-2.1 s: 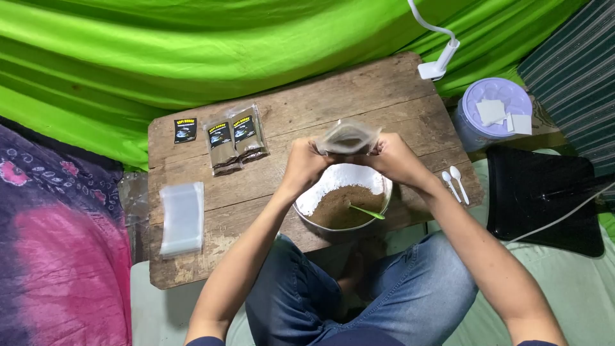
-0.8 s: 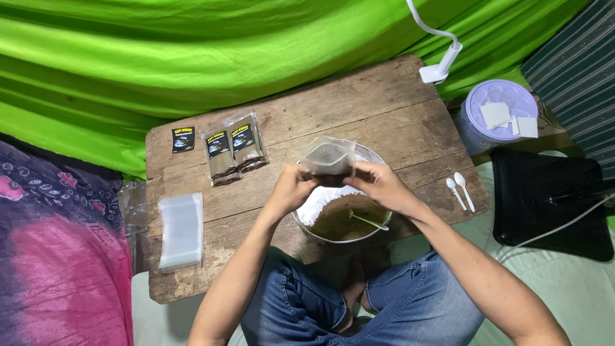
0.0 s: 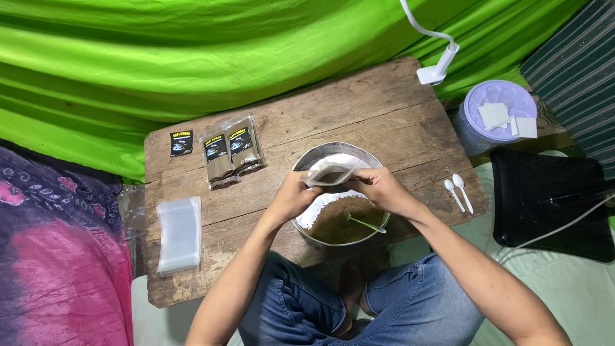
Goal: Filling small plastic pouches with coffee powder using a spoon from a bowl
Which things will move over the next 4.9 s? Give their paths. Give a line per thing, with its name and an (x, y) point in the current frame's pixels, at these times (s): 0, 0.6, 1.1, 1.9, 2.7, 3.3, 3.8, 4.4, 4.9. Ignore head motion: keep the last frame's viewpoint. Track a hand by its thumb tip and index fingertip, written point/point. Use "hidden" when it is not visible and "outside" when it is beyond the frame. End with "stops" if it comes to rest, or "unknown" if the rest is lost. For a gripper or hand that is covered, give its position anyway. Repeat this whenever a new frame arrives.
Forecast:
clear plastic pouch partly filled with coffee powder: (332, 177) (326, 171) (325, 184) (330, 150) (339, 170) (328, 160) (326, 180) (335, 171) (337, 169)
left hand: (329, 190)/(333, 183) (330, 191)/(332, 176) (337, 194)/(335, 164) (339, 187)/(332, 180) (336, 195)/(333, 171) (341, 205)/(327, 175) (333, 189)/(331, 168) (337, 191)/(330, 177) (326, 193)/(332, 174)
right hand: (347, 186)/(338, 180) (349, 185)/(344, 177) (339, 195)/(339, 156) (350, 194)/(348, 183) (347, 195)/(337, 188) (350, 195)/(345, 193) (341, 201)/(340, 194) (339, 197)/(336, 183) (347, 191)/(345, 184)

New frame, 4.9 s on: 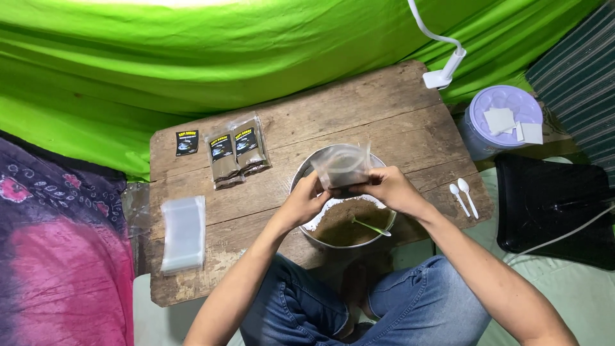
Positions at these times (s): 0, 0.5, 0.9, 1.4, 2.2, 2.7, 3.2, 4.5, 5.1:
clear plastic pouch partly filled with coffee powder: (343, 170) (339, 176) (335, 172) (338, 172) (336, 179) (341, 168) (342, 174) (343, 155) (347, 194)
left hand: (333, 193)/(339, 174) (335, 192)/(335, 167) (341, 190)/(329, 162) (341, 189)/(332, 163) (346, 195)/(337, 160) (339, 190)/(336, 183) (344, 190)/(338, 163) (338, 191)/(335, 174) (341, 196)/(335, 179)
right hand: (353, 192)/(351, 185) (348, 202)/(344, 176) (347, 194)/(340, 190) (345, 196)/(341, 183) (353, 197)/(343, 184) (347, 197)/(340, 181) (351, 191)/(347, 183) (353, 194)/(354, 183) (361, 210)/(336, 169)

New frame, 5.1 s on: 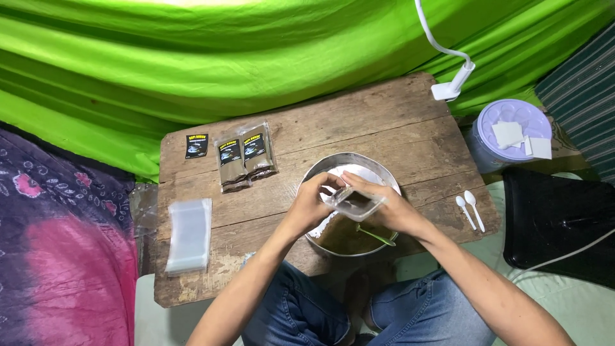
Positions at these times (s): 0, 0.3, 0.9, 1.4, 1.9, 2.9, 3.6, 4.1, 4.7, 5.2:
clear plastic pouch partly filled with coffee powder: (354, 201) (348, 170) (349, 187) (345, 183) (342, 181) (349, 179) (351, 191) (344, 161) (352, 163) (344, 174)
left hand: (348, 203)/(342, 185) (340, 197)/(338, 191) (347, 201)/(349, 187) (341, 200)/(343, 200) (344, 198)/(347, 194) (351, 208)/(346, 191) (343, 206)/(342, 184) (353, 207)/(343, 182) (351, 207)/(348, 184) (346, 197)/(339, 171)
right hand: (367, 217)/(344, 175) (350, 205)/(349, 184) (359, 198)/(351, 186) (350, 201)/(346, 187) (350, 204)/(346, 181) (358, 194)/(356, 190) (355, 203)/(349, 196) (359, 206)/(357, 198) (361, 209)/(356, 200) (344, 205)/(353, 194)

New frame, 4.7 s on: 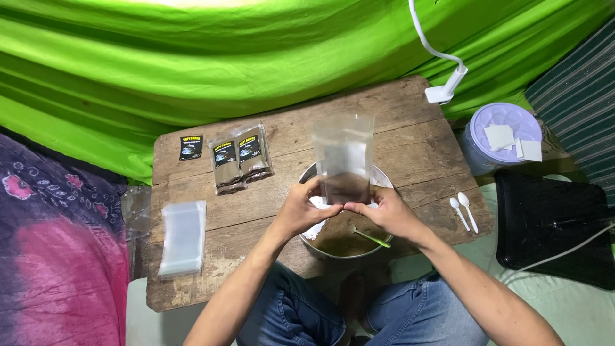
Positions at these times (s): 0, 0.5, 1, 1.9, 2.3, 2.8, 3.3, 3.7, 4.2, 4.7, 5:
clear plastic pouch partly filled with coffee powder: (345, 163) (337, 174) (335, 171) (343, 179) (342, 196) (342, 177) (336, 186) (345, 183) (350, 195) (341, 176) (336, 170)
left hand: (344, 207)/(341, 185) (339, 198)/(332, 172) (340, 193)/(331, 173) (341, 196)/(339, 174) (340, 197)/(333, 175) (333, 198)/(334, 182) (341, 195)/(336, 186) (347, 195)/(335, 177) (343, 208)/(340, 176) (347, 211)/(339, 175) (346, 200)/(335, 174)
right hand: (354, 209)/(349, 200) (337, 205)/(346, 194) (344, 205)/(339, 182) (337, 205)/(339, 196) (352, 200)/(343, 185) (352, 201)/(348, 185) (351, 198)/(341, 194) (354, 197)/(352, 197) (349, 201)/(343, 191) (358, 184)/(350, 173) (356, 190)/(354, 170)

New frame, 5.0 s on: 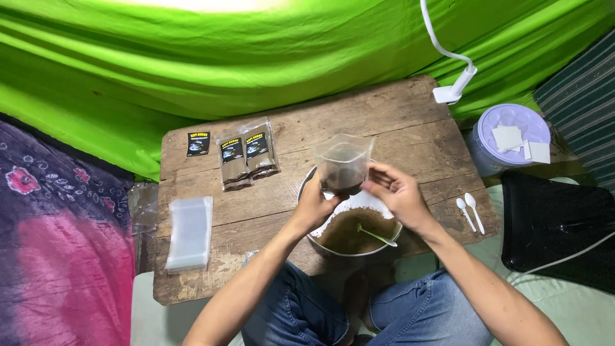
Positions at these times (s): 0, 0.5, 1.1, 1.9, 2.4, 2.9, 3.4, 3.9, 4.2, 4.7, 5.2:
clear plastic pouch partly filled with coffee powder: (343, 166) (357, 159) (356, 161) (351, 177) (353, 179) (343, 186) (345, 174) (345, 176) (346, 185) (343, 189) (351, 170)
left hand: (352, 196)/(341, 170) (348, 196)/(334, 153) (354, 206)/(346, 161) (357, 203)/(347, 179) (355, 201)/(349, 182) (348, 198)/(348, 192) (356, 204)/(345, 190) (352, 201)/(347, 170) (344, 201)/(338, 153) (350, 199)/(342, 159) (353, 204)/(342, 167)
right hand: (363, 187)/(361, 167) (359, 198)/(360, 184) (362, 198)/(361, 185) (361, 199)/(353, 187) (353, 201)/(349, 187) (351, 209)/(352, 163) (355, 202)/(350, 179) (350, 209)/(347, 178) (361, 198)/(351, 193) (351, 205)/(350, 172) (366, 189)/(359, 182)

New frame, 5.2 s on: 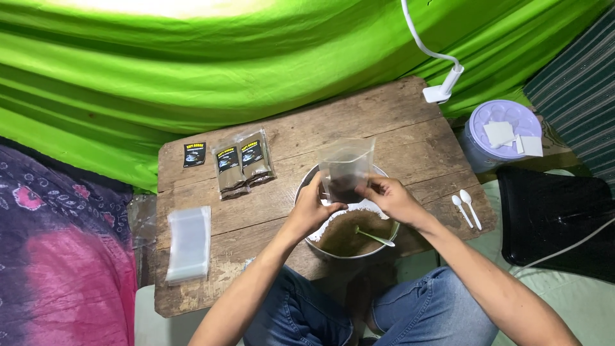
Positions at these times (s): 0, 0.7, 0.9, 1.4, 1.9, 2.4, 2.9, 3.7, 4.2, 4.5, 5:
clear plastic pouch partly filled with coffee powder: (346, 173) (354, 210) (350, 195) (353, 210) (346, 184) (351, 168) (348, 185) (340, 195) (342, 197) (346, 186) (347, 185)
left hand: (349, 207)/(337, 171) (348, 203)/(346, 177) (342, 207)/(344, 180) (344, 210)/(344, 176) (350, 204)/(343, 172) (341, 204)/(335, 172) (346, 203)/(341, 195) (343, 207)/(335, 200) (340, 204)/(334, 199) (348, 201)/(337, 208) (345, 203)/(346, 196)
right hand: (362, 191)/(355, 185) (357, 213)/(349, 181) (359, 207)/(349, 193) (355, 208)/(343, 193) (352, 209)/(346, 189) (352, 209)/(354, 195) (355, 209)/(353, 204) (345, 214)/(344, 198) (348, 208)/(343, 193) (358, 201)/(356, 198) (354, 203)/(352, 194)

